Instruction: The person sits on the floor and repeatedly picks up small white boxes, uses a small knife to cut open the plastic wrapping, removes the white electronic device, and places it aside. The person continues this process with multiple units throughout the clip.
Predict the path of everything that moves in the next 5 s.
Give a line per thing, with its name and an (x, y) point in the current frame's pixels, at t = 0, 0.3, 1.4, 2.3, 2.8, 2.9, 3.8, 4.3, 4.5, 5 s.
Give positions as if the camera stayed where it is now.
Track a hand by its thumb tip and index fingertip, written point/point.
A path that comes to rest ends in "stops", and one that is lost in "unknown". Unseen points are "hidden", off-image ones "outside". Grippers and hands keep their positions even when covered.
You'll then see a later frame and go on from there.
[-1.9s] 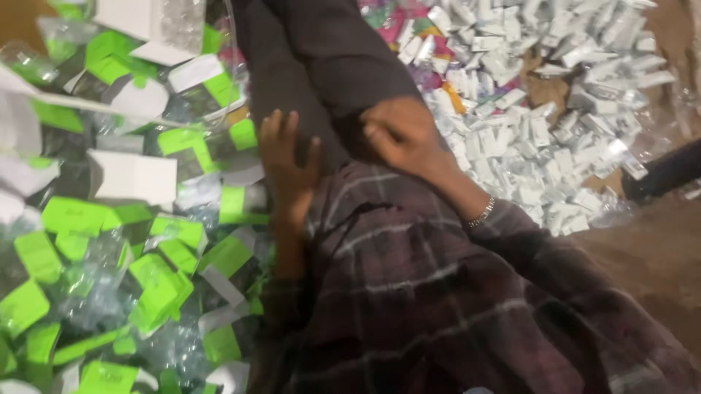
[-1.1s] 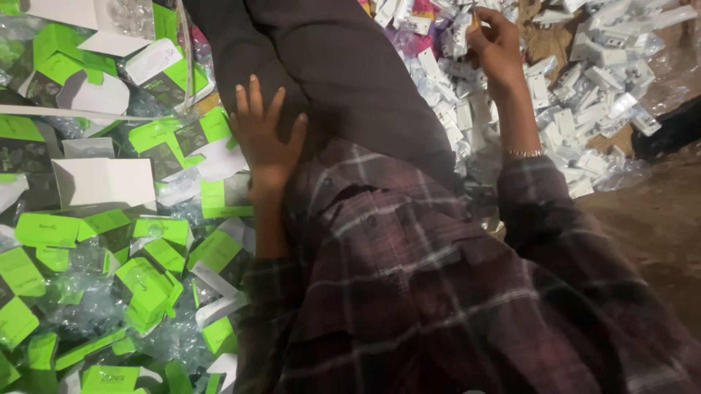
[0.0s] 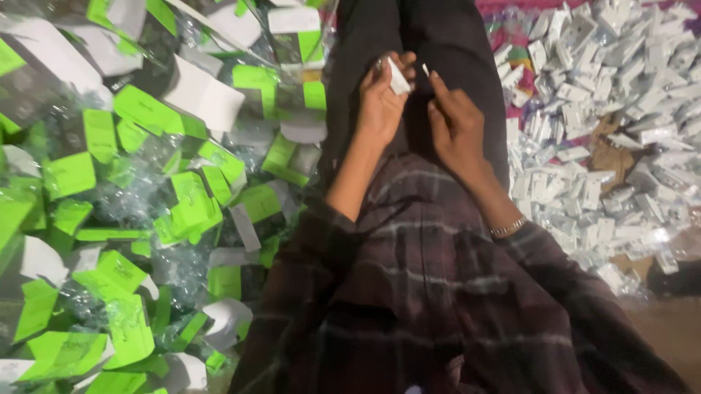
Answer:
small yellow-handled blade tool: (430, 78) (416, 91) (416, 86) (415, 87) (421, 65) (425, 70) (452, 57) (443, 65) (457, 67) (491, 64)
small white electrical switch: (396, 76) (399, 83) (400, 86) (400, 93) (410, 74) (411, 73) (403, 70) (412, 68) (422, 82) (440, 91)
clear plastic wrapper: hidden hidden hidden hidden hidden hidden (427, 61) (430, 71) (441, 70) (480, 55)
left hand: (384, 62)/(394, 54) (379, 58)/(407, 64) (381, 63)/(414, 74) (382, 64)/(414, 78) (429, 74)/(418, 64) (424, 72)/(418, 62) (384, 66)/(392, 50) (403, 65)/(403, 42) (414, 70)/(422, 47) (445, 92)/(451, 59)
right hand: (432, 105)/(432, 73) (425, 117)/(413, 92) (406, 98)/(413, 86) (409, 97)/(412, 95) (422, 82)/(431, 86) (426, 81)/(428, 77) (434, 66)/(437, 65) (419, 77)/(430, 75) (432, 75)/(438, 79) (473, 53)/(473, 60)

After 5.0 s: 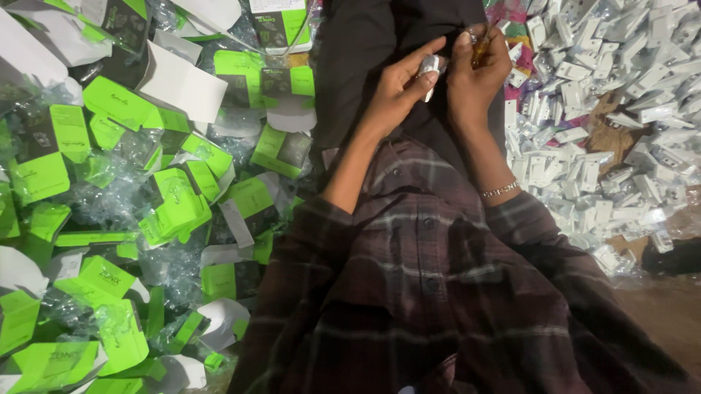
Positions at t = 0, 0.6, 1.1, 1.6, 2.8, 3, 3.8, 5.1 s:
small yellow-handled blade tool: (482, 46) (437, 53) (470, 46) (456, 44) hidden hidden hidden (408, 122)
small white electrical switch: (429, 74) (410, 73) (422, 77) (412, 67) (426, 59) (426, 55) (427, 79) hidden
clear plastic wrapper: (471, 36) (431, 75) (443, 51) (445, 62) hidden hidden hidden hidden
left hand: (435, 76)/(441, 41) (407, 52)/(422, 34) (421, 69)/(428, 38) (418, 66)/(417, 33) (442, 58)/(429, 37) (438, 58)/(426, 37) (385, 60)/(395, 23) (404, 95)/(400, 98)
right hand: (463, 35)/(463, 41) (420, 62)/(429, 61) (453, 33)/(456, 38) (428, 56)/(431, 47) (639, 25)/outside outside (440, 73)/(443, 61) (411, 99)/(390, 123)

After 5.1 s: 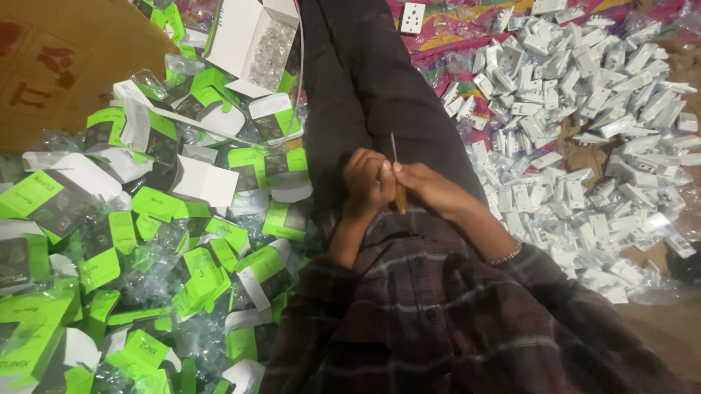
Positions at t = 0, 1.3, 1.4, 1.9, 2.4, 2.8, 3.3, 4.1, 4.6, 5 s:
small yellow-handled blade tool: (398, 181) (413, 131) (401, 139) (395, 140) (404, 146) (402, 150) (410, 142) (410, 163) (416, 136) (401, 140)
small white electrical switch: hidden (390, 139) (380, 139) (386, 140) (389, 139) (395, 138) (394, 141) (399, 165) (396, 155) (390, 152)
left hand: (388, 160)/(386, 163) (375, 124)/(399, 117) (362, 121)/(389, 119) (363, 124)/(396, 131) (379, 130)/(390, 115) (385, 130)/(399, 121) (385, 133)/(396, 123) (370, 136)/(408, 125) (387, 129)/(401, 133) (361, 128)/(389, 140)
right hand: (396, 162)/(383, 184) (425, 133)/(427, 114) (412, 138)/(411, 115) (412, 151)/(397, 137) (413, 153)/(406, 146) (411, 152)/(406, 151) (415, 145)/(417, 148) (411, 170)/(403, 158) (407, 147)/(407, 134) (415, 151)/(405, 135)

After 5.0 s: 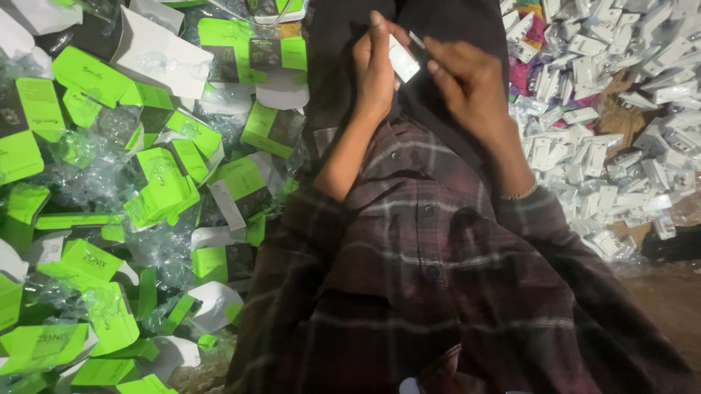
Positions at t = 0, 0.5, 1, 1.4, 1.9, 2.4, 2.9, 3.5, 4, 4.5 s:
small yellow-handled blade tool: (423, 46) (417, 75) (429, 82) (425, 79) (411, 80) (413, 85) (405, 68) (437, 68) (439, 71) (430, 68)
small white electrical switch: (402, 60) (407, 70) (401, 70) (405, 71) (402, 64) (401, 62) (401, 63) (393, 53) (410, 65) (416, 69)
left hand: (374, 19)/(404, 43) (382, 32)/(406, 65) (372, 33)/(403, 63) (382, 40)/(406, 70) (375, 32)/(406, 66) (372, 31)/(405, 64) (383, 33)/(406, 67) (345, 21)/(392, 43) (387, 29)/(411, 56) (411, 39)/(418, 54)
right hand: (435, 65)/(428, 41) (427, 92)/(417, 71) (433, 94)/(429, 79) (413, 83)/(418, 72) (407, 91)/(411, 78) (406, 89)/(409, 76) (409, 80)/(409, 70) (421, 80)/(430, 83) (418, 77)/(425, 64) (419, 75)/(428, 70)

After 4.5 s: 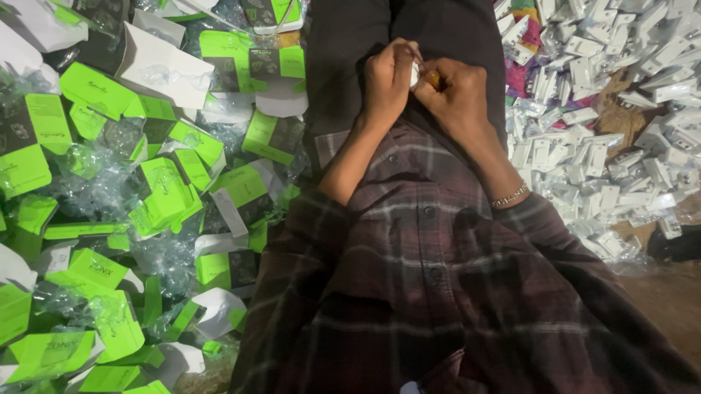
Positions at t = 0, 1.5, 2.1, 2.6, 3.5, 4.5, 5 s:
small yellow-handled blade tool: (428, 72) (488, 48) (467, 59) (456, 62) (437, 69) (495, 35) (431, 62)
small white electrical switch: (414, 73) (421, 55) (426, 61) (410, 60) (415, 71) (420, 72) (420, 65)
clear plastic wrapper: hidden (448, 51) (443, 54) (447, 69) (423, 52) (448, 35) (439, 32)
left hand: (409, 44)/(416, 58) (429, 67)/(423, 18) (425, 49)/(437, 23) (403, 36)/(422, 21) (409, 37)/(429, 44) (428, 49)/(434, 44) (418, 28)/(426, 40)
right hand: (418, 79)/(426, 75) (469, 35)/(466, 35) (451, 43)/(453, 50) (425, 69)/(435, 42) (434, 67)/(433, 61) (465, 31)/(476, 29) (435, 65)/(435, 54)

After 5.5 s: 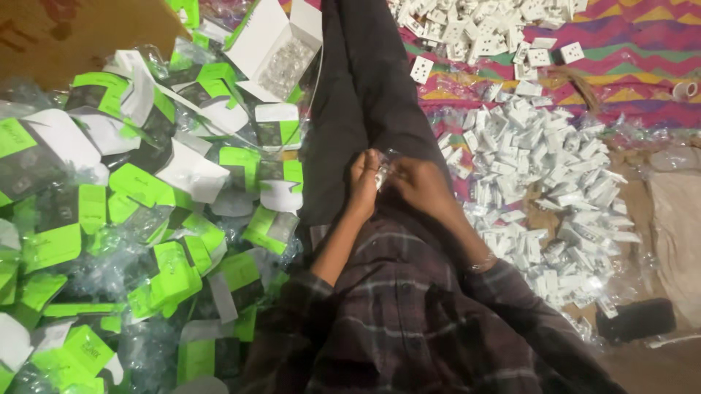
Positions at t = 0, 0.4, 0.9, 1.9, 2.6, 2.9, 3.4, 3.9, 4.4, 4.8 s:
small yellow-handled blade tool: (435, 186) (516, 192) hidden hidden hidden hidden hidden hidden hidden hidden
small white electrical switch: (381, 176) (395, 170) (389, 176) hidden hidden hidden hidden hidden hidden hidden
small white electrical switch: hidden hidden hidden hidden hidden hidden hidden hidden (398, 193) (367, 179)
clear plastic wrapper: (389, 161) (404, 151) (392, 159) hidden (317, 170) (280, 175) hidden hidden hidden hidden
left hand: (371, 151)/(382, 159) (385, 149)/(399, 159) (375, 146)/(390, 149) (349, 153)/(361, 137) (323, 160)/(332, 147) (302, 174)/(297, 165) (213, 205)/(213, 192) (401, 188)/(399, 186) (390, 171)/(395, 161) (356, 165)/(363, 147)
right hand: (394, 176)/(395, 168) (458, 124)/(474, 87) (390, 161)/(401, 161) (470, 73)/(466, 86) (337, 186)/(333, 168) (380, 178)/(379, 166) (438, 204)/(446, 190) (449, 188)/(457, 178) (422, 185)/(425, 166) (531, 174)/(531, 170)

